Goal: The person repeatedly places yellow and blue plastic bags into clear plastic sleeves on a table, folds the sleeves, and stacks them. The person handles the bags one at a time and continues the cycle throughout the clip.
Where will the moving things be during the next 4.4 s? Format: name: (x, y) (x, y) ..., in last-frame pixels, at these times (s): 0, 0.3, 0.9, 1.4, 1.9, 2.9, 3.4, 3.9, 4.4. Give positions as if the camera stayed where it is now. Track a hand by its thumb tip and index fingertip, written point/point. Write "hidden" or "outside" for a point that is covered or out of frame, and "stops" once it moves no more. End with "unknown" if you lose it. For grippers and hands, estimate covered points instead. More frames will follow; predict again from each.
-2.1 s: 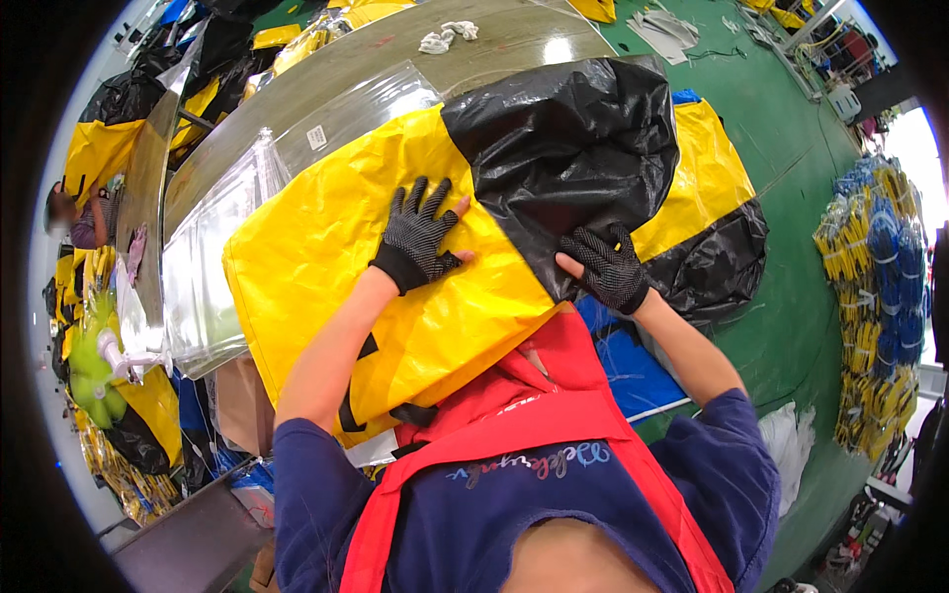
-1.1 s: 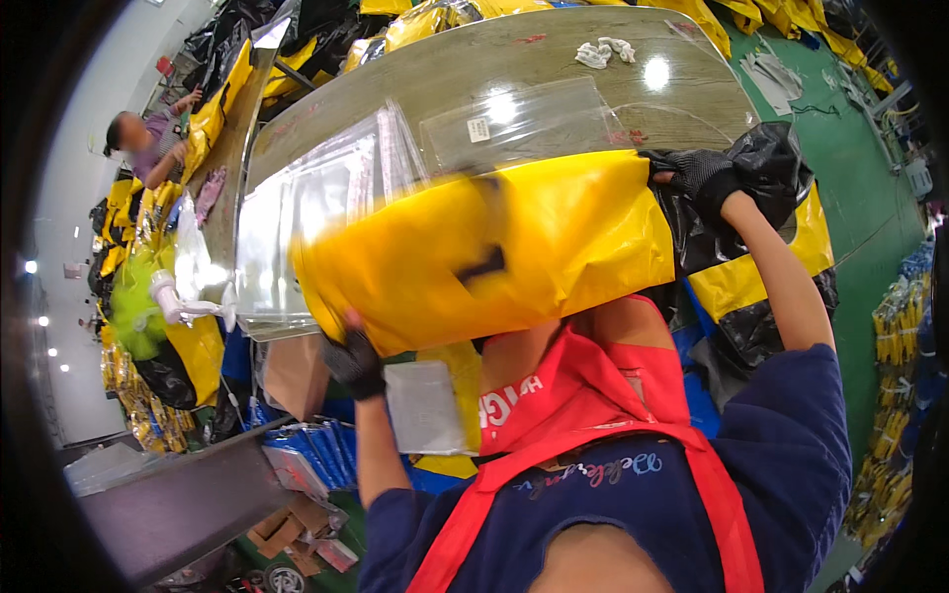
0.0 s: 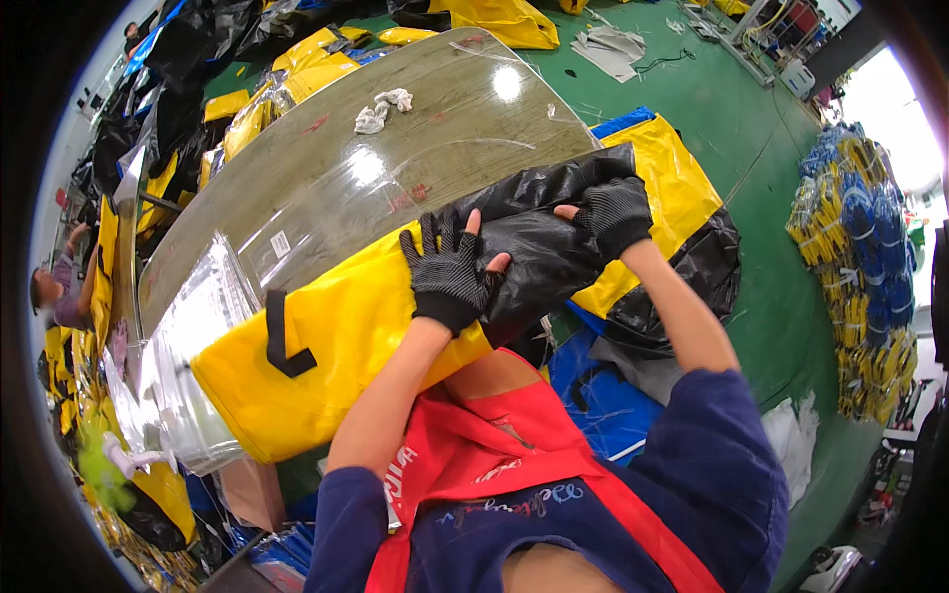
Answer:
yellow and black bag: (423, 296) (418, 297) (341, 355) (340, 352) (418, 312) (502, 184) (535, 248) (517, 332) (482, 348)
clear plastic sleeve: (326, 222) (326, 222) (326, 222) (326, 222) (326, 222) (326, 222) (326, 222) (333, 269) (329, 266)
left hand: (496, 262)/(464, 209) (496, 256)/(468, 212) (244, 403)/(215, 404) (242, 427)/(250, 399) (441, 278)/(405, 229) (441, 246)/(421, 222) (364, 129)/(357, 120) (368, 323)/(365, 287) (344, 294)/(360, 272)
right hand: (568, 208)/(601, 206) (571, 233)/(581, 210) (370, 387)/(342, 312) (331, 357)/(321, 315) (395, 391)/(386, 362) (567, 251)/(567, 222) (596, 291)/(595, 265) (590, 344)/(583, 306) (544, 368)/(538, 326)

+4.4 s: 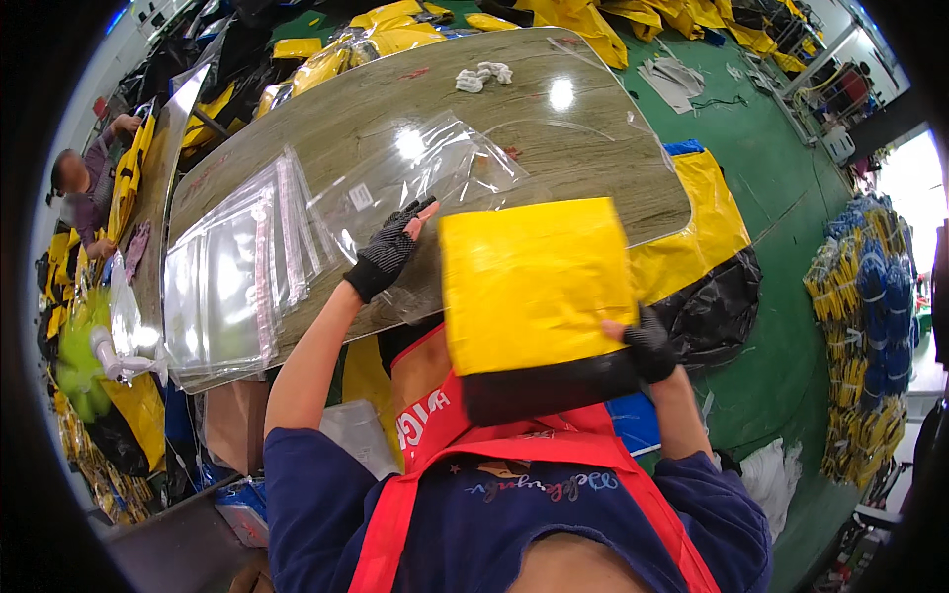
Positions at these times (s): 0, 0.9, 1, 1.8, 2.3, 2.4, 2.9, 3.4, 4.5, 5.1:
yellow and black bag: (541, 304) (466, 348) (462, 348) (459, 368) (460, 363) (472, 373) (469, 367) (487, 371) (463, 271) (479, 302)
clear plastic sleeve: (415, 193) (449, 213) (451, 214) (441, 275) (439, 309) (449, 333) (456, 307) (478, 321) (444, 281) (487, 314)
left hand: (419, 225)/(436, 211) (407, 301)/(390, 262) (395, 297)/(376, 265) (363, 357)/(394, 343) (387, 354)/(399, 340) (407, 379)/(410, 369) (415, 404)/(422, 393) (450, 426)/(441, 399) (501, 402)/(495, 362) (394, 371)/(358, 286)
right hand: (599, 330)/(594, 295) (536, 295)/(542, 296) (539, 297)/(543, 300) (552, 320)/(546, 314) (532, 326)/(521, 313) (534, 352)/(529, 345) (551, 175)/(551, 178) (556, 397)/(551, 353) (555, 280)/(552, 193) (598, 236)/(578, 223)

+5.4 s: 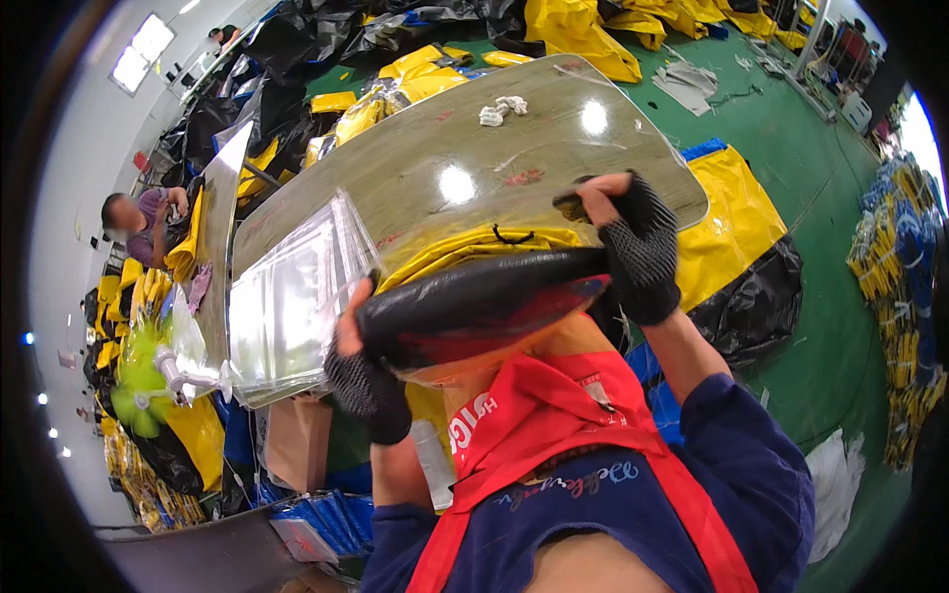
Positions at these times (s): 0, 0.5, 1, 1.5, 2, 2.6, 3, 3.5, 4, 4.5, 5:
yellow and black bag: (482, 304) (515, 351) (550, 348) (561, 354) (540, 359) (520, 374) (418, 405) (411, 70) (455, 56) stops
yellow and black bag: (734, 252) (734, 252) (734, 252) (734, 252) (734, 252) (734, 252) (734, 252) (734, 252) (769, 145) (525, 256) (485, 283)
clear plastic sleeve: (482, 304) (507, 342) (535, 318) (546, 321) (523, 327) (510, 358) (409, 384) (411, 70) (455, 56) stops
left hand: (331, 337)/(356, 294) (288, 296)/(348, 296) (392, 238)/(408, 240) (389, 246)/(411, 242) (375, 250)/(393, 248) (407, 273)/(406, 245) (370, 325)/(371, 325) (520, 157)/(500, 113) (672, 349)/(687, 346) (344, 193)/(350, 185) (314, 298)/(308, 295)
right hand: (595, 195)/(588, 197) (580, 125)/(573, 137) (439, 213)/(436, 208) (401, 238)/(401, 232) (529, 143)/(525, 145) (554, 247)/(540, 226) (629, 293)/(638, 282) (615, 285)/(628, 288) (746, 193)/(741, 194) (445, 434)/(421, 424) (634, 151)/(655, 145)

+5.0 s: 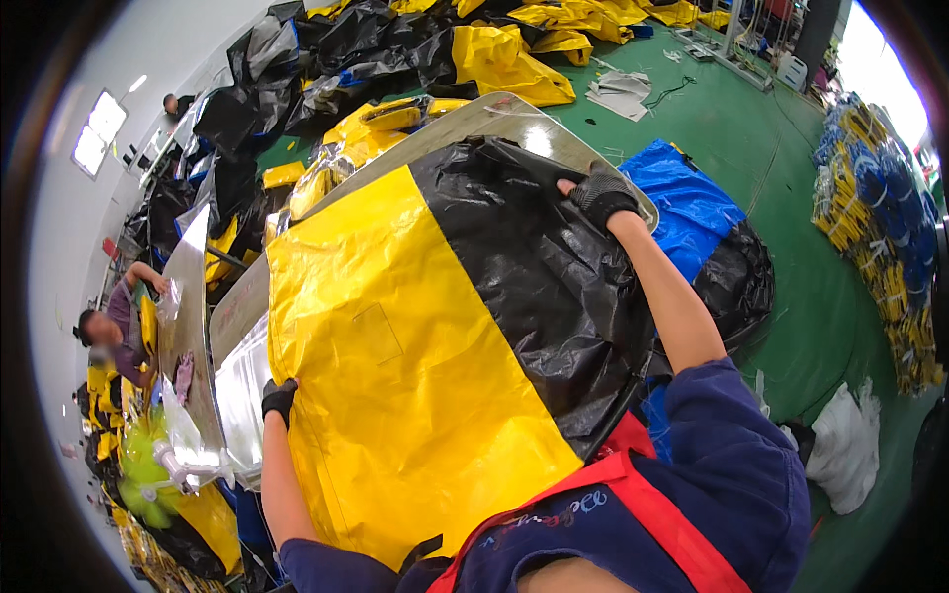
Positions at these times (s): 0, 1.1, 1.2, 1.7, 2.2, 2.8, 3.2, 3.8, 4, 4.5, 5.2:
yellow and black bag: (452, 341) (417, 339) (436, 369) (459, 378) (466, 373) (469, 340) (472, 351) (459, 340) (445, 333) (464, 316) (484, 290)
left hand: (295, 379)/(289, 377) (416, 311)/(409, 285) (375, 355)/(374, 329) (334, 437)/(333, 392) (462, 417)/(452, 372) (536, 366)/(542, 331) (322, 474)/(317, 467) (315, 430)/(310, 440) (304, 398)/(281, 378) (480, 306)/(457, 265) (563, 274)/(526, 229)
right hand: (571, 181)/(591, 168) (590, 304)/(580, 284) (620, 327)/(611, 310) (543, 279)/(528, 227) (564, 327)/(546, 270) (518, 284)/(515, 275) (540, 253)/(553, 252) (509, 250)/(524, 241) (514, 251)/(534, 241) (508, 249)/(523, 233) (616, 221)/(616, 213)

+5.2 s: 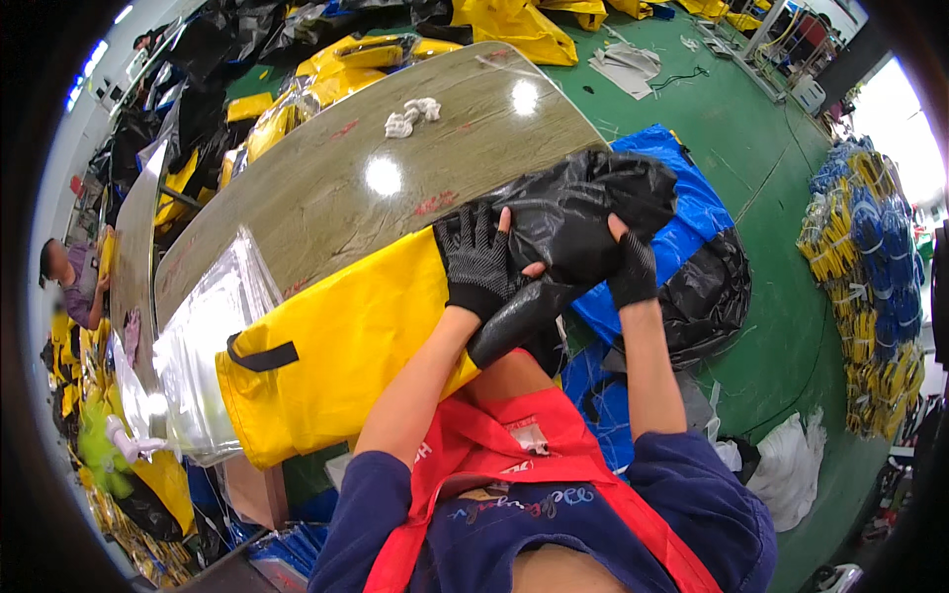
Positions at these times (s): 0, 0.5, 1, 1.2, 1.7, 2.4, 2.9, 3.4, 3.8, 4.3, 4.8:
yellow and black bag: (445, 296) (359, 346) (358, 349) (367, 359) (424, 302) (454, 303) (461, 215) (477, 253) (500, 237) (493, 221) (499, 311)
clear plastic sleeve: hidden hidden hidden hidden hidden hidden hidden hidden (226, 345) (273, 325) (298, 310)
left hand: (538, 266)/(505, 206) (402, 383)/(403, 364) (323, 343)/(303, 318) (301, 439)/(268, 428) (437, 244)/(395, 219) (444, 245)/(459, 217) (391, 281)/(409, 262) (398, 139)/(387, 133) (254, 325)/(230, 297) (329, 320)/(321, 299) (372, 333)/(362, 300)
right hand: (613, 221)/(613, 209) (420, 338)/(408, 296) (366, 342)/(355, 303) (371, 363)/(354, 322) (392, 373)/(374, 343) (490, 292)/(478, 252) (530, 250)/(532, 229) (543, 263)/(538, 241) (567, 247)/(559, 236) (563, 244)/(552, 226) (566, 306)/(556, 279)

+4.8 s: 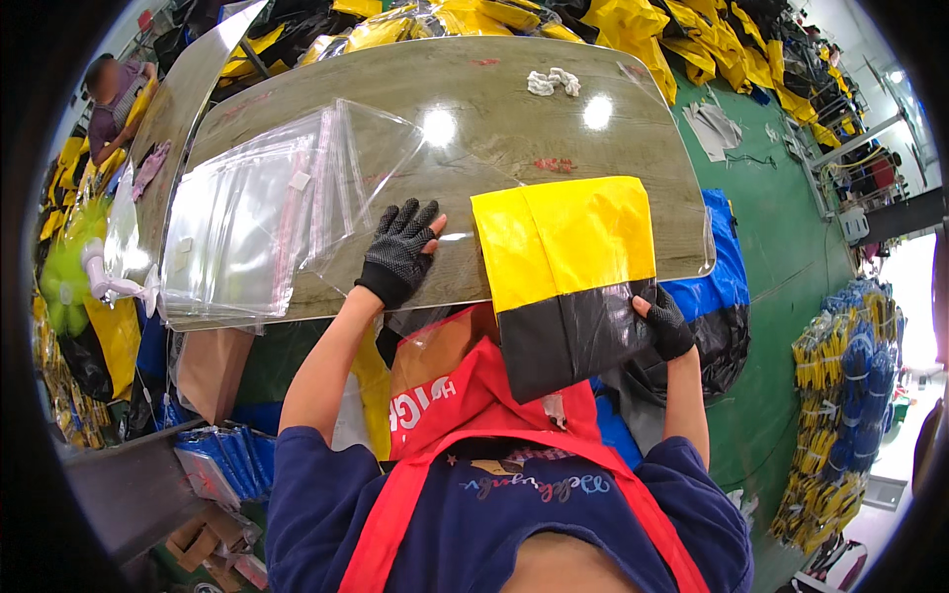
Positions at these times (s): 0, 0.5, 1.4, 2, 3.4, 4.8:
yellow and black bag: (568, 282) (539, 293) (467, 351) (487, 358) (472, 364) (524, 187)
clear plastic sleeve: (371, 200) (417, 198) (473, 187) (489, 243) (477, 311) (498, 167)
left hand: (438, 254)/(441, 218) (424, 225)/(435, 202) (405, 304)/(379, 255) (423, 399)/(425, 356) (390, 379)/(396, 359) (658, 329)/(695, 293)
right hand: (634, 300)/(625, 275) (605, 322)/(595, 286) (559, 284)/(552, 283) (574, 358)/(565, 354) (540, 418)/(532, 392) (628, 251)/(636, 224)

